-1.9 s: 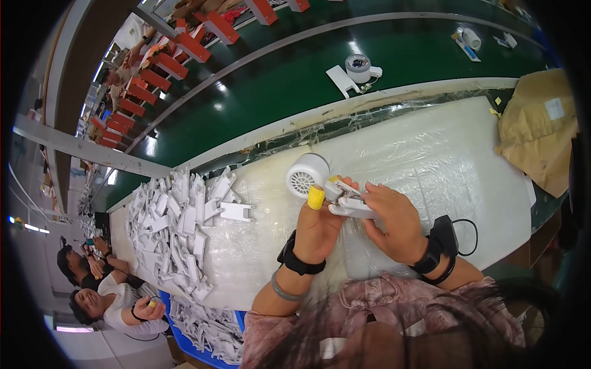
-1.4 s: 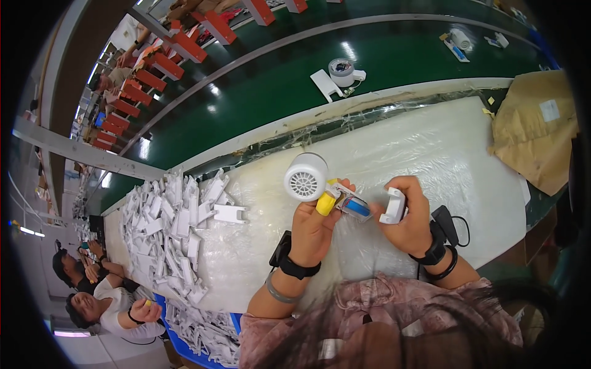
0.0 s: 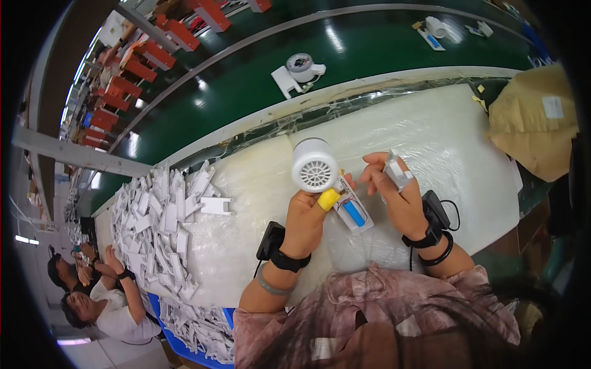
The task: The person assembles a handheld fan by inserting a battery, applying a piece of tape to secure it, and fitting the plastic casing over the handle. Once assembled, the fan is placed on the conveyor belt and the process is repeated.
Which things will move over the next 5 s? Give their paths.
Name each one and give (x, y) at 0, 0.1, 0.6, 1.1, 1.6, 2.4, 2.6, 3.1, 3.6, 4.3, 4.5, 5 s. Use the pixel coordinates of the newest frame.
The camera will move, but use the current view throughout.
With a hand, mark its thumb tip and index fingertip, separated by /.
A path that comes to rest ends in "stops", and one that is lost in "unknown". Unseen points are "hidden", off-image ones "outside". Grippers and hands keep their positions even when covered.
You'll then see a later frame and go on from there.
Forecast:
white handheld fan: (329, 184) (338, 187) (375, 206) (344, 197) (310, 185) (317, 184) (317, 184) (295, 181) (290, 184) (317, 174) (317, 173) (305, 181)
white plastic handle cover: (397, 172) (400, 168) (368, 172) (370, 161) (350, 185) (344, 192) (343, 190) (334, 191) (336, 185) (329, 191) stops
left hand: (333, 190)/(337, 172) (341, 198)/(344, 180) (351, 208)/(351, 181) (327, 184)/(332, 165) (309, 179)/(303, 159) (317, 182)/(309, 163) (326, 188)/(311, 163) (303, 182)/(282, 156) (304, 182)/(289, 159) (293, 178)/(285, 150) (292, 178)/(283, 150) (289, 184)/(277, 155)
right hand: (376, 175)/(368, 156) (375, 178)/(372, 147) (350, 198)/(353, 157) (367, 170)/(366, 154) (347, 201)/(347, 168) (341, 213)/(346, 177) (342, 211)/(349, 174) (345, 204)/(341, 200) (343, 202)/(341, 201) (338, 216)/(341, 200) (340, 210)/(338, 198) (346, 208)/(340, 194)

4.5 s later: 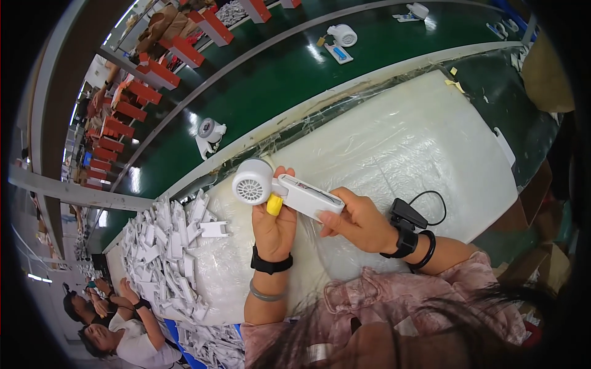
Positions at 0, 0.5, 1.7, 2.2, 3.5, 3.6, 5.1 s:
white handheld fan: (281, 189) (256, 201) (194, 142) (134, 166) stops
white plastic handle cover: (309, 201) (308, 203) (237, 156) hidden hidden hidden hidden
white handheld fan: (209, 136) (209, 136) (209, 136) (180, 117) (346, 219) (342, 220) (303, 213)
left hand: (274, 196)/(264, 171) (271, 201)/(258, 176) (215, 146)/(210, 137) (186, 122)/(180, 121) (355, 237)/(352, 200) (354, 236)/(347, 198) (320, 211)/(319, 188)
right hand: (322, 218)/(321, 207) (328, 216)/(321, 203) (331, 219)/(327, 190) (332, 221)/(328, 206) (346, 179)/(331, 180) (344, 182)/(330, 182) (344, 197)/(336, 190)

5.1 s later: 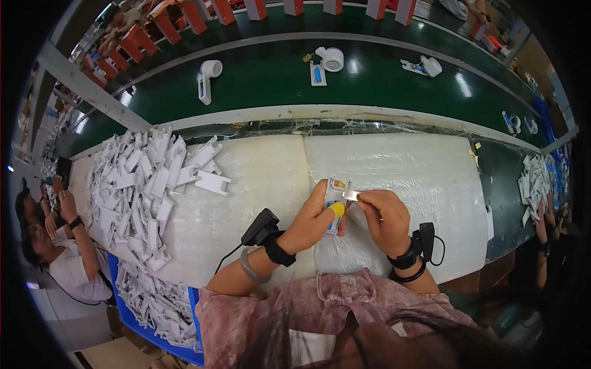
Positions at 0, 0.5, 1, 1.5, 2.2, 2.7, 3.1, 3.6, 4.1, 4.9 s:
white handheld fan: (338, 205) (340, 201) (343, 204) (345, 205) (344, 206) (345, 205) (346, 206) (331, 204) (187, 87) (200, 60)
white handheld fan: (326, 65) (326, 65) (326, 65) (326, 65) (326, 65) (326, 65) (326, 65) (326, 65) (326, 65) (342, 64)
left hand: (336, 208)/(343, 188) (340, 213)/(342, 197) (340, 220)/(347, 196) (340, 219)/(344, 198) (339, 222)/(345, 199) (349, 217)/(349, 197) (348, 217)/(348, 197) (328, 195)/(335, 195) (205, 80)/(197, 81) (257, 70)/(258, 65)
right hand: (363, 205)/(363, 196) (361, 209)/(359, 202) (360, 217)/(356, 207) (363, 215)/(358, 210) (360, 215)/(359, 207) (361, 216)/(358, 208) (359, 216)/(358, 208) (349, 214)/(350, 202) (331, 212)/(331, 197) (337, 210)/(336, 198)

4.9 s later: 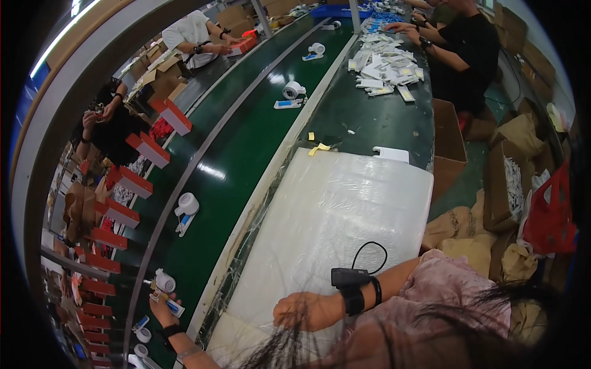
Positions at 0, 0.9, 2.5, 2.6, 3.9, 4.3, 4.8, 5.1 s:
white handheld fan: (166, 291) (261, 340) (278, 319) (278, 319) (283, 316) (272, 328) (150, 356) outside
left hand: (163, 296)/(159, 291) (249, 337)/(251, 322) (291, 323)/(277, 309) (292, 323)/(278, 309) (284, 322)/(281, 313) (265, 324)/(272, 316) (153, 346)/(146, 352) (171, 291)/(164, 290)
right hand: (290, 327)/(280, 324) (288, 333)/(282, 335) (294, 312)/(287, 314) (294, 311)/(287, 314) (294, 310)/(286, 314) (291, 317)/(281, 317) (288, 316)/(279, 316) (292, 311)/(282, 312)

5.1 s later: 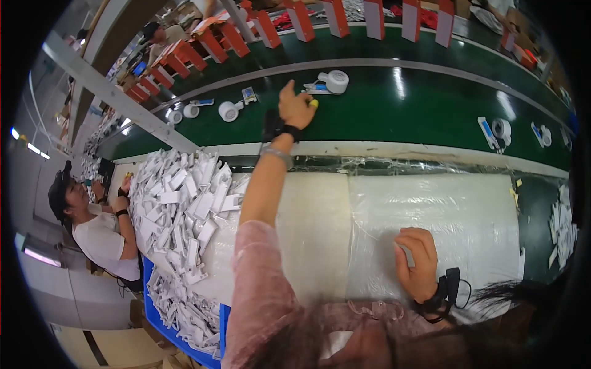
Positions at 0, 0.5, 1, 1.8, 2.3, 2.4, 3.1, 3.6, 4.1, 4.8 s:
white handheld fan: (328, 84) (331, 114) (401, 241) (393, 243) (387, 257) (380, 253) (383, 245) (382, 244) (389, 245) (391, 247)
left hand: (315, 105)/(309, 98) (331, 101)/(333, 88) (399, 242)/(408, 212) (392, 271)/(393, 213) (384, 268)/(394, 224) (374, 268)/(390, 226) (379, 235)/(393, 223) (377, 247)/(392, 220) (379, 254)/(396, 234) (389, 258)/(397, 233)
right hand: (399, 249)/(400, 241) (398, 245)/(396, 237) (393, 252)/(400, 230) (397, 249)/(405, 245) (400, 261)/(407, 254) (397, 278)/(400, 269) (406, 245)/(411, 236) (404, 251)/(406, 245) (399, 255)/(401, 250) (401, 254)/(402, 249)

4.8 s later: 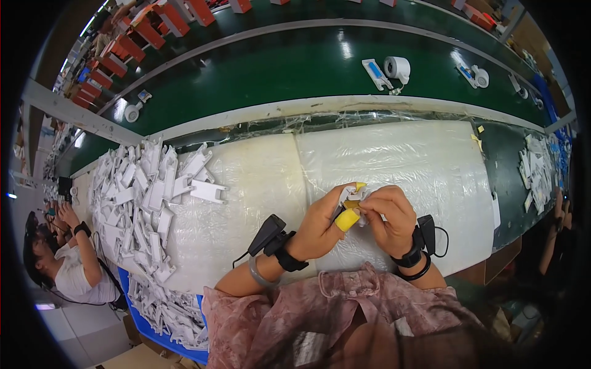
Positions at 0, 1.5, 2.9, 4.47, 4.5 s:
white handheld fan: (352, 202) (146, 100) stops
white handheld fan: (388, 71) (388, 71) (335, 230) (350, 197) (350, 198)
left hand: (352, 214)/(357, 187) (254, 83)/(263, 83) (319, 246)/(347, 227) (337, 210)/(353, 189) (337, 211)/(354, 190)
right hand: (365, 209)/(364, 203) (359, 205)/(358, 196) (357, 226)/(346, 211) (364, 208)/(365, 203) (364, 209)/(365, 204)

